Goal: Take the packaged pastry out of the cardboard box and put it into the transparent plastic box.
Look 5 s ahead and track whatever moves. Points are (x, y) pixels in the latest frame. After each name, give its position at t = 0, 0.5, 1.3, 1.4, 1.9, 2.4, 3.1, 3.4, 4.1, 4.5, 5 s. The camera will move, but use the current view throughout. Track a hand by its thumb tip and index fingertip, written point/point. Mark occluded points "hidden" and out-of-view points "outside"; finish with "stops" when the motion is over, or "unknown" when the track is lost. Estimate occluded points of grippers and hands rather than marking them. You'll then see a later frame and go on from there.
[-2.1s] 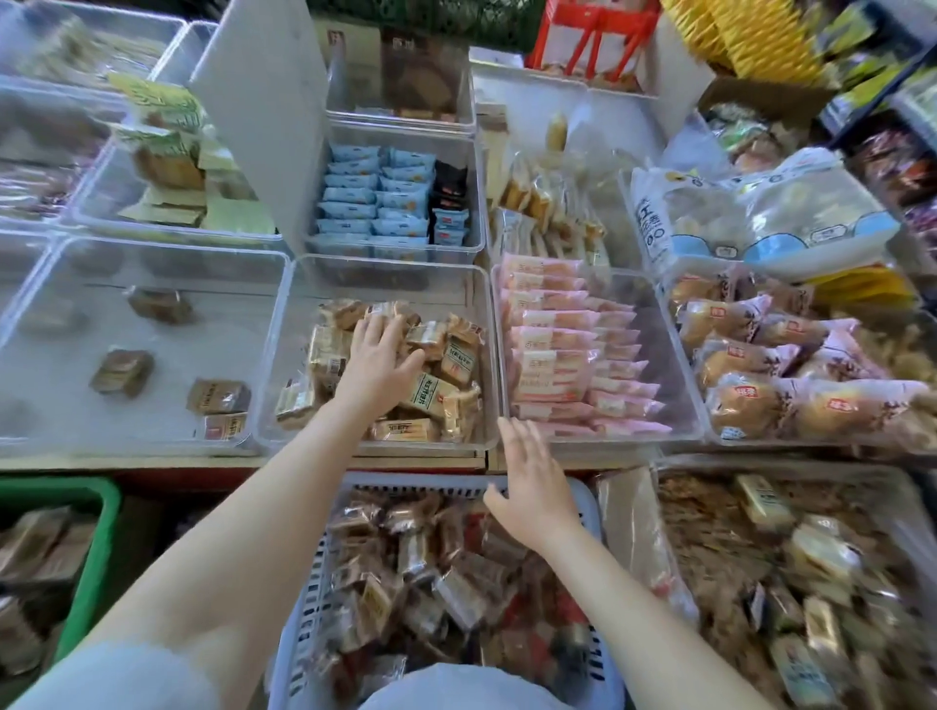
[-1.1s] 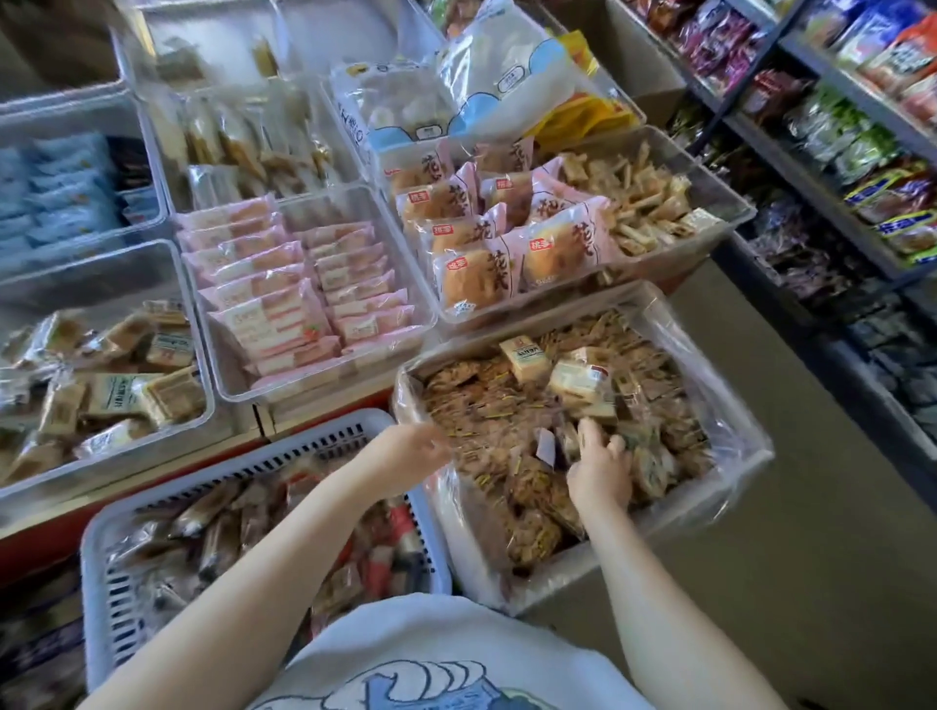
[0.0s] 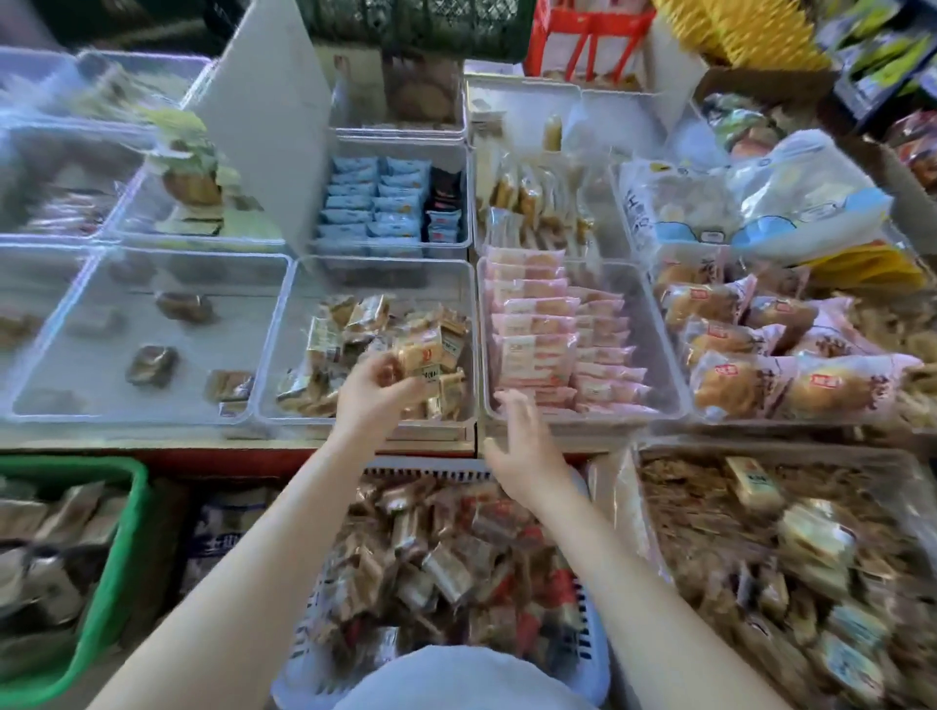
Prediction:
wrapped pastry with green label: (420, 356) (411, 310) (409, 326) stops
wrapped pastry with green label: hidden hidden (739, 626) (737, 626) (691, 544) (494, 426) (448, 288) stops
wrapped pastry with green label: (817, 536) (817, 536) (817, 536) (817, 536) (817, 536) (817, 536) (817, 536) (817, 536) (801, 525) (776, 566) (625, 497)
left hand: (424, 379)/(420, 367) (434, 347)/(417, 307) (671, 556)/(672, 560) (685, 561)/(688, 569) (738, 535)/(724, 522) (437, 404)/(422, 382) (390, 421)/(370, 388) (444, 401)/(442, 396) (701, 528)/(697, 531) (683, 529)/(685, 534) (627, 478)/(629, 486)
right hand: (488, 432)/(493, 393) (460, 451)/(461, 394) (758, 658)/(774, 621) (766, 662)/(775, 628) (767, 517)/(708, 537) (520, 427)/(524, 413) (449, 333)/(448, 304) (547, 459)/(534, 465) (778, 550)/(803, 504) (762, 582)/(775, 557) (636, 462)/(585, 490)

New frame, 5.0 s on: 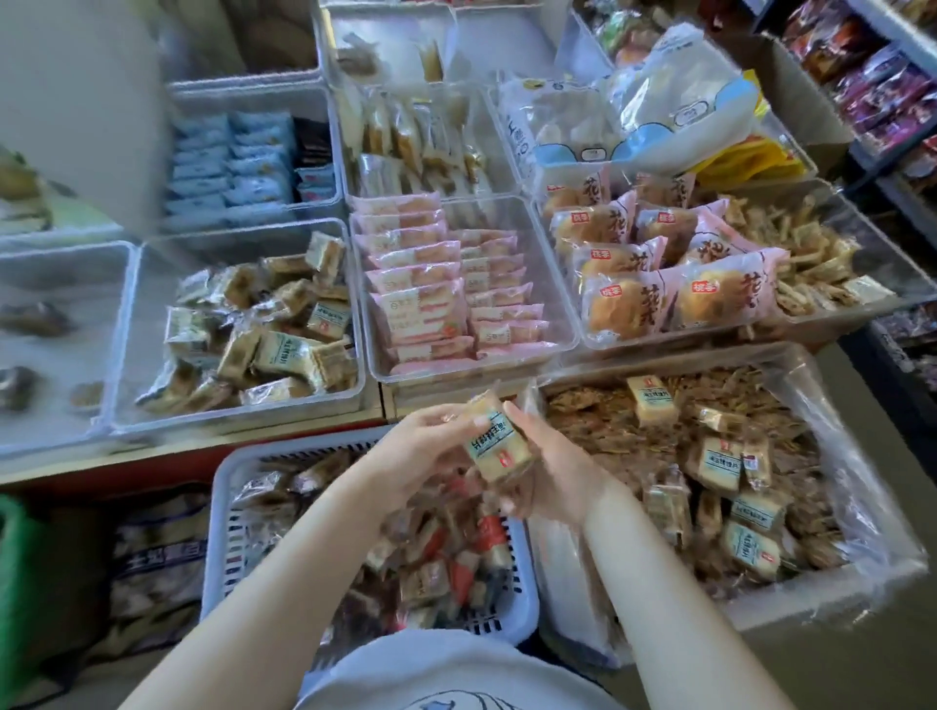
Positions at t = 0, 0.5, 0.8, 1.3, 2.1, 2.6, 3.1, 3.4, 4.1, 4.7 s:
wrapped pastry with green label: (493, 439) (153, 335) (165, 339) (178, 338) (178, 338) (178, 338) hidden hidden hidden hidden
wrapped pastry with green label: (668, 512) (668, 512) (668, 512) (668, 512) (642, 431) (280, 400) (157, 286) (172, 285) hidden hidden
wrapped pastry with green label: (751, 550) (751, 550) (751, 550) (751, 550) (751, 550) (751, 550) (751, 550) (751, 550) (751, 550) (728, 539)
left hand: (491, 421)/(501, 427) (162, 359)/(143, 318) (220, 386)/(218, 371) (476, 450)/(478, 448) (609, 437)/(631, 471) (270, 415)/(267, 407) (138, 310)/(117, 274) (227, 320)/(191, 275) (515, 464)/(514, 455) (649, 503)/(652, 507)
right hand: (499, 402)/(455, 440) (340, 429)/(342, 374) (344, 426)/(335, 378) (572, 459)/(574, 437) (655, 418)/(635, 392) (348, 390)/(360, 350) (328, 429)/(343, 368) (328, 428)/(342, 366) (590, 478)/(598, 459) (727, 555)/(739, 521)

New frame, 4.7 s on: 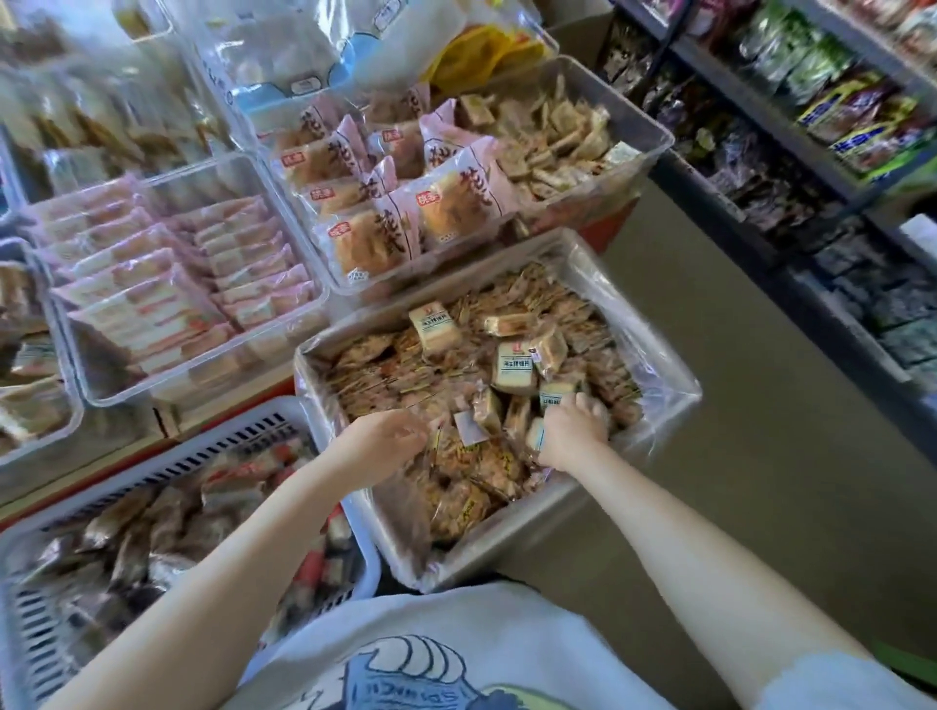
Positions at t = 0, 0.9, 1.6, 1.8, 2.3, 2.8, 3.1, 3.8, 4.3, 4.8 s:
wrapped pastry with green label: (545, 435) (121, 428) (17, 365) (1, 365) (22, 365) stops
wrapped pastry with green label: (435, 328) (435, 328) (435, 328) (435, 328) (435, 328) (430, 325) (349, 334) outside outside outside
left hand: (424, 433)/(432, 435) (45, 421)/(67, 421) outside outside (293, 409)/(309, 402) (343, 401)/(355, 399) (299, 381)/(317, 385) outside outside (141, 457)/(160, 452)
right hand: (544, 451)/(555, 415) (122, 426)/(140, 414) (46, 380)/outside (20, 391)/outside (431, 382)/(425, 366) (416, 341)/(441, 323) (351, 340)/(361, 343) (11, 454)/(40, 392) (51, 475)/(57, 397) (247, 418)/(252, 431)

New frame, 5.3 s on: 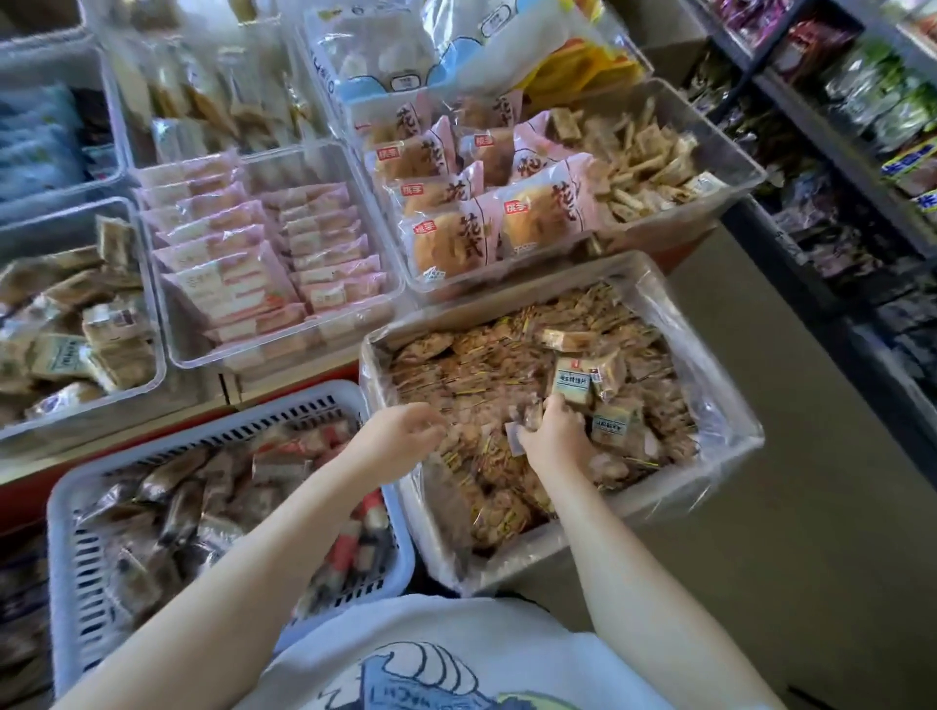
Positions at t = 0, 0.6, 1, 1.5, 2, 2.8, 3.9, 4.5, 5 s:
wrapped pastry with green label: (533, 419) (405, 402) (120, 384) outside (37, 273) stops
wrapped pastry with green label: hidden (569, 433) (569, 433) hidden hidden (574, 429) (128, 362) (81, 302) (96, 296)
left hand: (440, 424)/(448, 424) (387, 430)/(393, 371) (57, 376)/(92, 392) outside (23, 315)/(43, 305) (463, 431)/(469, 434) (25, 353)/(48, 348) (37, 399)/(23, 360) (103, 386)/(112, 366)
right hand: (520, 424)/(552, 406) (416, 371)/(404, 385) (195, 367)/(203, 364) (117, 379)/(135, 328) (117, 377)/(136, 337) (555, 439)/(586, 433) (113, 373)/(128, 358) (94, 318)/(87, 293) (197, 406)/(195, 407)

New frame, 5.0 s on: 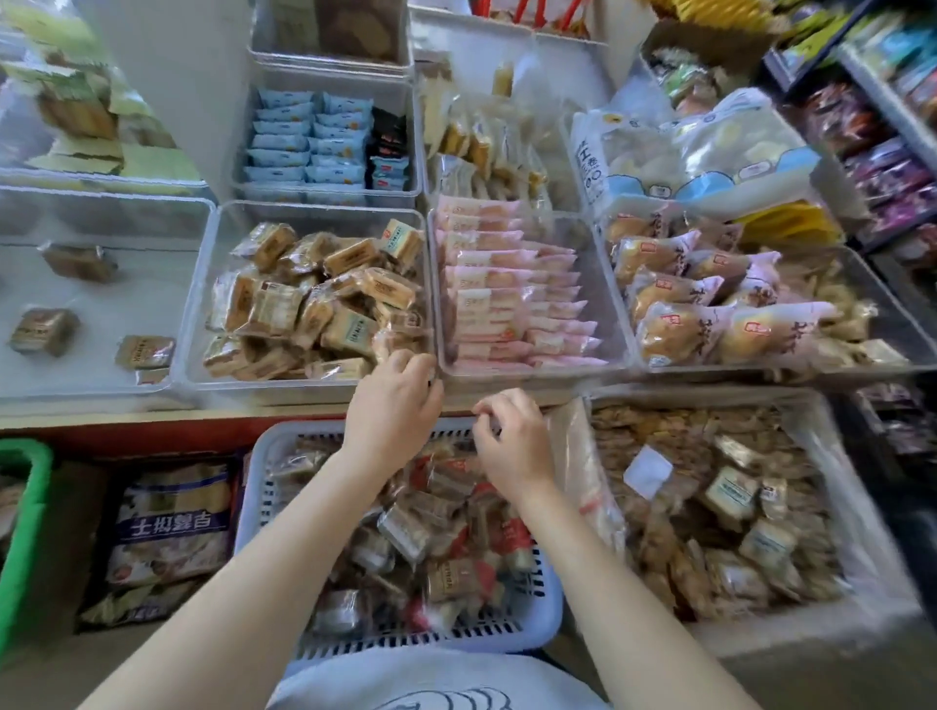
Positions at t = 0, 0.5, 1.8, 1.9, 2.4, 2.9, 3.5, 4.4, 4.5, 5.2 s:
wrapped pastry with green label: (731, 493) (734, 496) (339, 349) (312, 305) (320, 267) stops
wrapped pastry with green label: (773, 498) (773, 498) (773, 498) (773, 498) (773, 498) (773, 498) (791, 497) (597, 434) (543, 433) (388, 264)
left hand: (437, 377)/(432, 360) (685, 505)/(669, 508) (333, 355)/(316, 332) (310, 321)/(292, 295) (353, 309)/(317, 261) (504, 436)/(492, 420) (690, 512)/(673, 513) (589, 437)/(583, 422) (539, 428)/(536, 412) (352, 386)/(351, 383)
right hand: (486, 417)/(476, 415) (736, 516)/(739, 494) (418, 382)/(424, 341) (415, 405)/(421, 362) (416, 412)/(422, 360) (561, 427)/(550, 425) (758, 519)/(778, 482) (586, 469)/(617, 402) (562, 442)/(584, 399) (395, 268)/(385, 228)

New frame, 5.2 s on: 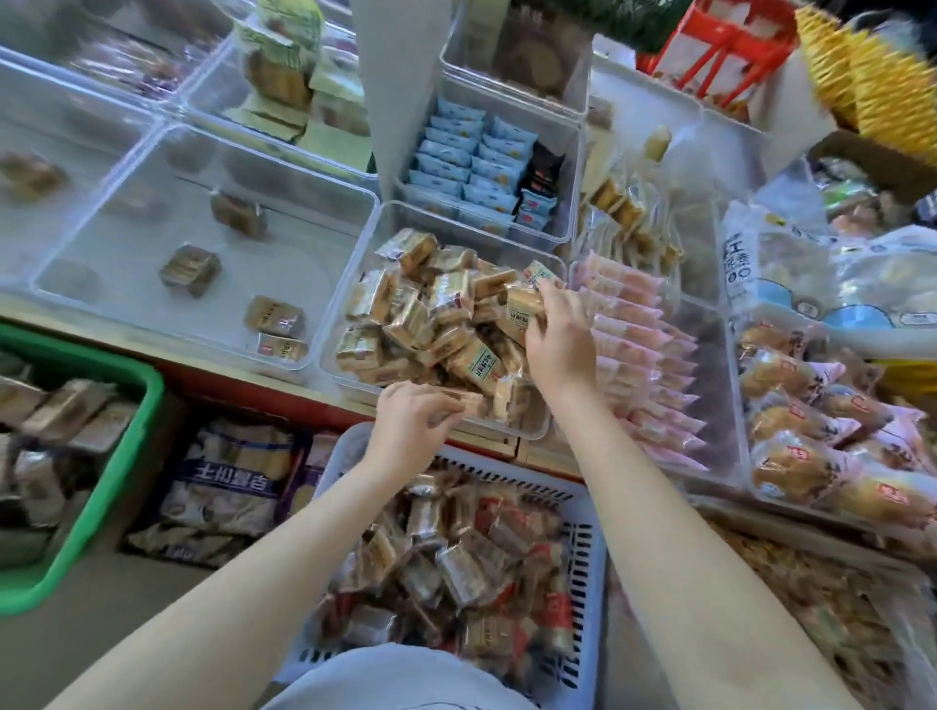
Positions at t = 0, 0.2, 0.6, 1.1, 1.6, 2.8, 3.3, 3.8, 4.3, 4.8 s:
wrapped pastry with green label: (523, 309) (531, 267) (512, 288) stops
wrapped pastry with green label: (798, 654) (798, 654) (798, 654) (798, 654) (825, 668) (453, 405) (477, 321) (468, 328) stops
wrapped pastry with green label: (818, 628) (818, 628) (818, 628) (818, 628) (818, 628) (818, 628) (818, 628) (818, 628) (815, 650) (838, 639)
left hand: (457, 419)/(457, 416) (454, 420)/(458, 414) (472, 406)/(475, 405) (697, 562)/(700, 570) (764, 637)/(773, 646) (442, 385)/(472, 391) (461, 366)/(478, 331) (562, 454)/(569, 448) (751, 612)/(756, 620) (759, 617)/(764, 626)
right hand: (537, 319)/(539, 277) (542, 281)/(543, 248) (542, 354)/(538, 318) (775, 648)/(764, 632) (792, 682)/(824, 650) (541, 411)/(573, 381) (519, 412)/(561, 375) (599, 443)/(605, 410) (798, 654)/(831, 634) (831, 634)/(853, 632)

